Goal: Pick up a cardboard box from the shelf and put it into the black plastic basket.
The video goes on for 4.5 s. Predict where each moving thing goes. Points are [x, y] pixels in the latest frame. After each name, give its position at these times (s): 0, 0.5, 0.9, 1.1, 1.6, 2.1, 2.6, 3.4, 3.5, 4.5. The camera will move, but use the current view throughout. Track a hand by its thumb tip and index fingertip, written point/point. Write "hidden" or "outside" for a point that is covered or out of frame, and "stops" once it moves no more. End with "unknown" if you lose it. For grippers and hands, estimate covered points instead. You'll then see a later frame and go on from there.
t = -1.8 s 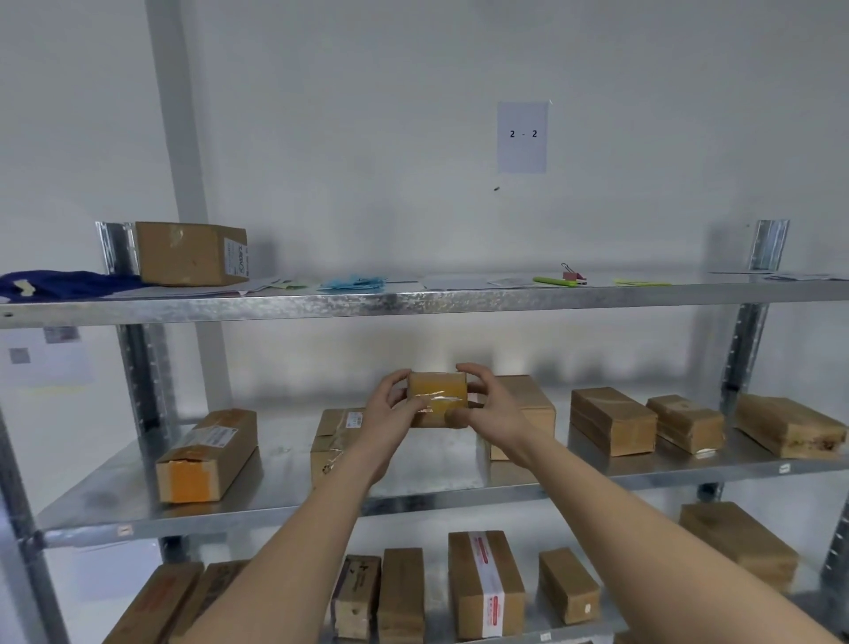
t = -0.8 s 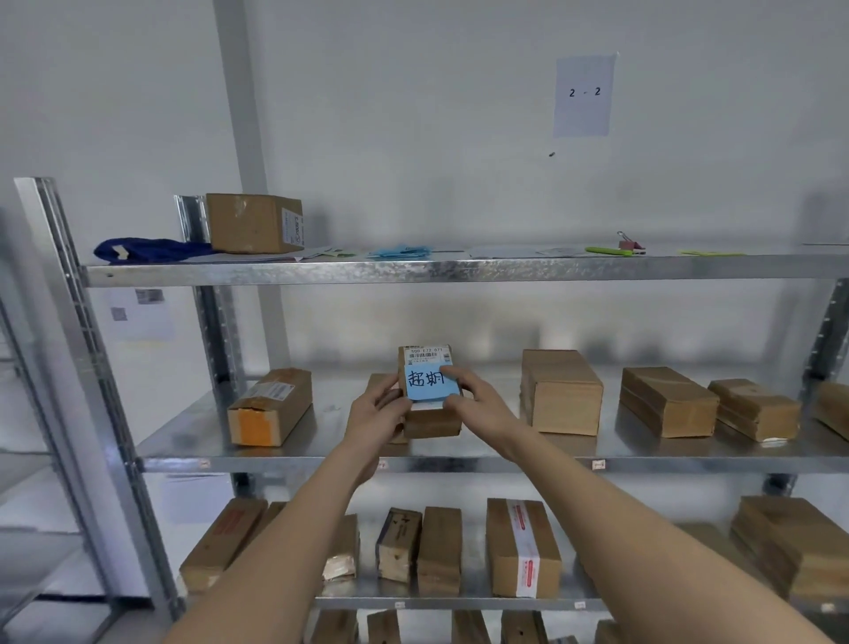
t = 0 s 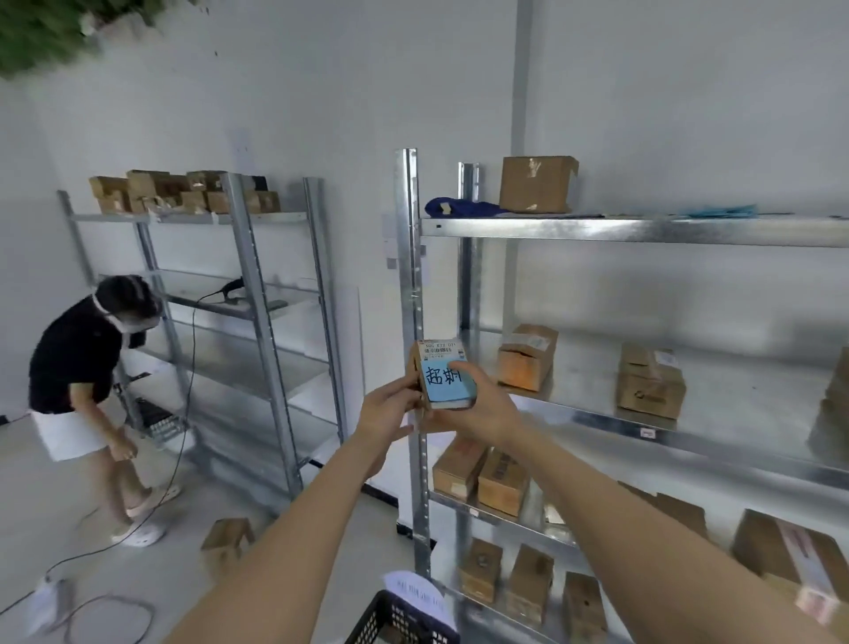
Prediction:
small cardboard box with blue note: [443, 378] [300, 405] [345, 439] [368, 465] [394, 572] outside outside outside outside [330, 563]
left hand: [417, 399]/[423, 376] [274, 417]/[277, 399] [318, 451]/[318, 437] [339, 473]/[341, 460] [365, 562]/[369, 546] outside/[377, 643] outside outside outside [416, 461]/[427, 437]
right hand: [429, 417]/[446, 367] [279, 446]/[310, 399] [327, 464]/[349, 435] [349, 483]/[370, 459] [366, 572]/[393, 556] outside outside outside outside [423, 471]/[447, 443]

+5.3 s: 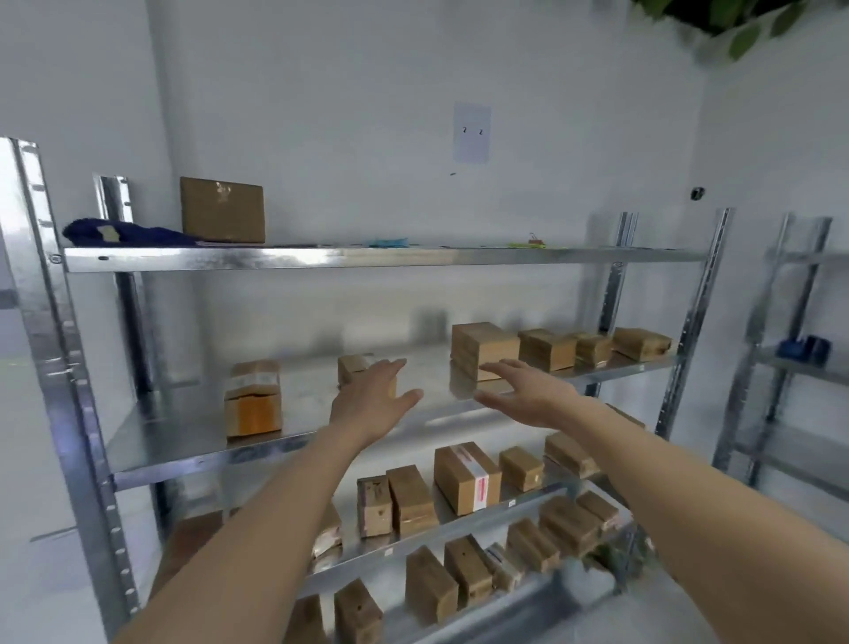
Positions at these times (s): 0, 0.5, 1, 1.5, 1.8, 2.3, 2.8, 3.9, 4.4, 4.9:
large cardboard box with white label: [483, 349] [483, 349] [483, 349] [483, 349] [485, 353] [486, 348] [481, 325] [477, 318] [481, 326] [475, 332]
left hand: [421, 388]/[406, 357] [514, 356]/[493, 334] [498, 328]/[480, 315] [495, 332]/[480, 322] [495, 335]/[479, 326] [498, 338]/[478, 322] [488, 325]/[471, 313] [489, 326]/[462, 300] [488, 310]/[471, 309] [483, 331]/[465, 318]
right hand: [474, 392]/[482, 359] [556, 361]/[554, 339] [526, 328]/[524, 313] [511, 330]/[506, 319] [509, 335]/[502, 325] [513, 337]/[503, 321] [509, 332]/[506, 315] [502, 324]/[499, 294] [501, 313]/[503, 310] [497, 330]/[491, 315]

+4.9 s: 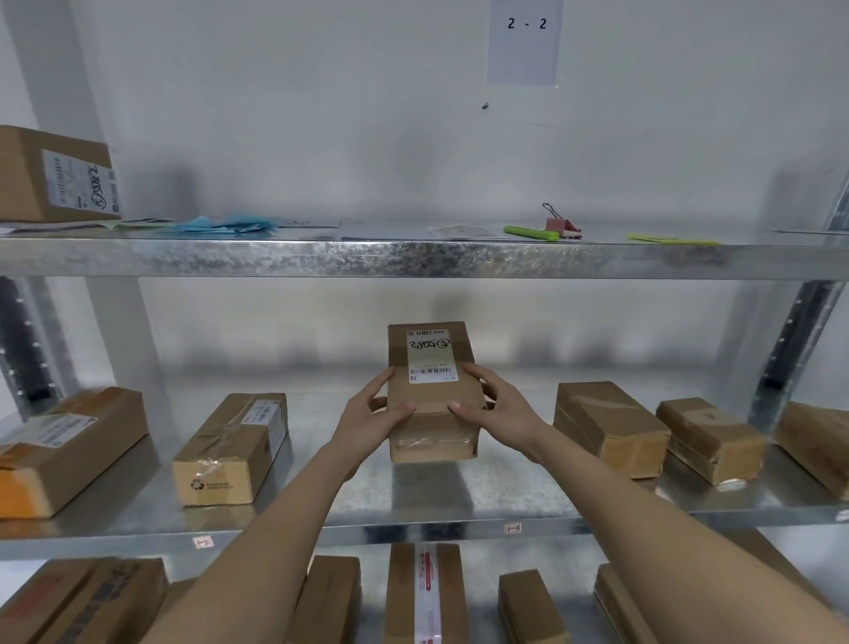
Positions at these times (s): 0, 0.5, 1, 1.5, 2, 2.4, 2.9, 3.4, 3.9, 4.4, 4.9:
large cardboard box with white label: [432, 392] [421, 428] stops
cardboard box with yellow note: [610, 428] [610, 428] [610, 428] [610, 428] [611, 430] [606, 430] [607, 406] [611, 404] [590, 392] [548, 427] [318, 500]
left hand: [415, 405]/[397, 368] [400, 423]/[382, 398] [404, 399]/[386, 370] [555, 386]/[527, 361] [637, 422]/[597, 397] [632, 426]/[595, 403] [637, 424]/[591, 385] [639, 396]/[591, 374] [613, 388]/[583, 398] [569, 445]/[546, 406] outside/[230, 535]
right hand: [448, 405]/[460, 366] [435, 424]/[452, 395] [458, 400]/[474, 378] [608, 384]/[607, 367] [652, 418]/[644, 397] [643, 419]/[633, 401] [656, 429]/[659, 378] [657, 415]/[654, 370] [653, 390]/[649, 381] [604, 452]/[601, 402] [340, 642]/[342, 477]

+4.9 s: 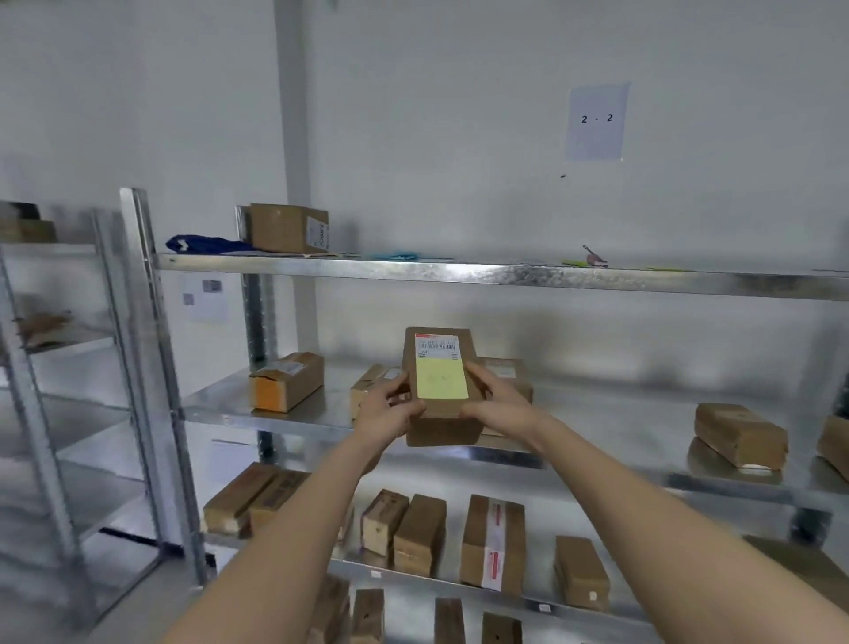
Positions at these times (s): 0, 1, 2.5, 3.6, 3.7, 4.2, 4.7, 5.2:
cardboard box with yellow note: [442, 385] outside outside outside outside outside hidden hidden
left hand: [423, 403]/[417, 370] outside outside outside outside outside/[87, 643] [48, 512]/[77, 486] [100, 400]/[137, 360]
right hand: [456, 414]/[458, 361] outside outside outside outside outside [76, 531]/[127, 498] [134, 431]/[194, 381]

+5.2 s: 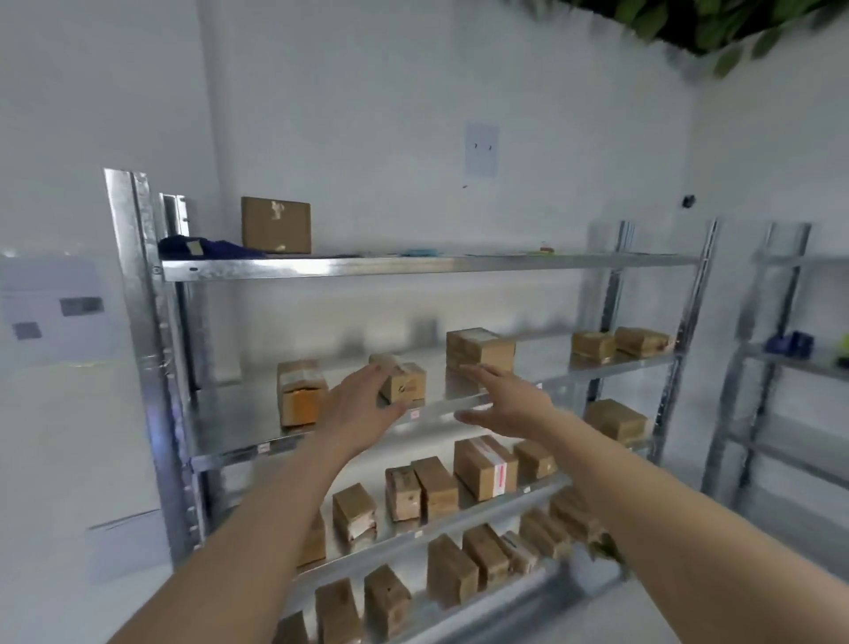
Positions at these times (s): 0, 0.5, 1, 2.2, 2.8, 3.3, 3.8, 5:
small taped cardboard box with white label: [593, 347] [593, 347] [593, 347] [595, 345] [590, 341] [582, 327] [576, 316] [568, 345]
left hand: [408, 398]/[394, 361] [605, 349]/[583, 329] [634, 324]/[614, 305] [612, 332]/[596, 328] [605, 332]/[591, 326] [597, 326]/[578, 313] [585, 310]/[569, 307] [570, 339]/[560, 335]
right hand: [454, 411]/[462, 362] [646, 368]/[641, 331] [672, 339]/[670, 312] [613, 331]/[605, 325] [605, 332]/[596, 325] [602, 328]/[590, 313] [588, 311]/[584, 304] [575, 343]/[568, 337]

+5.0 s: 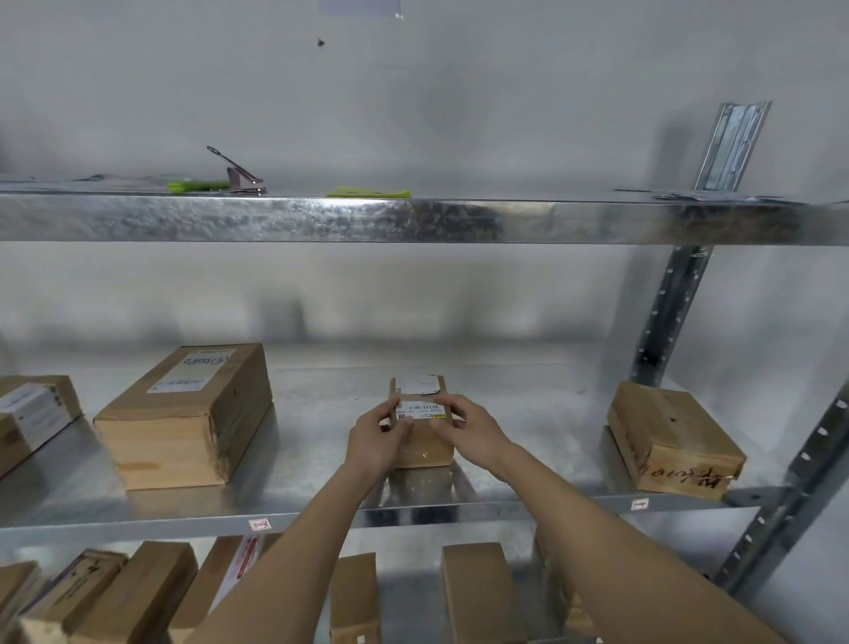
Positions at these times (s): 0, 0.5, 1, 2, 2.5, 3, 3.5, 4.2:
cardboard box with green note and handwriting: [674, 440] [674, 440] [674, 440] [661, 438] [608, 398] [543, 379] [510, 360] [481, 366]
left hand: [407, 415]/[401, 394] [441, 396]/[433, 370] [633, 423]/[608, 389] [679, 432]/[651, 403] [618, 418]/[566, 358] [545, 385]/[512, 344] [503, 346]/[473, 348] [463, 361]/[450, 347]
right hand: [432, 421]/[430, 399] [485, 396]/[487, 375] [675, 414]/[671, 390] [698, 428]/[697, 413] [641, 429]/[668, 369] [559, 399]/[572, 354] [547, 338]/[555, 346] [506, 361]/[513, 352]

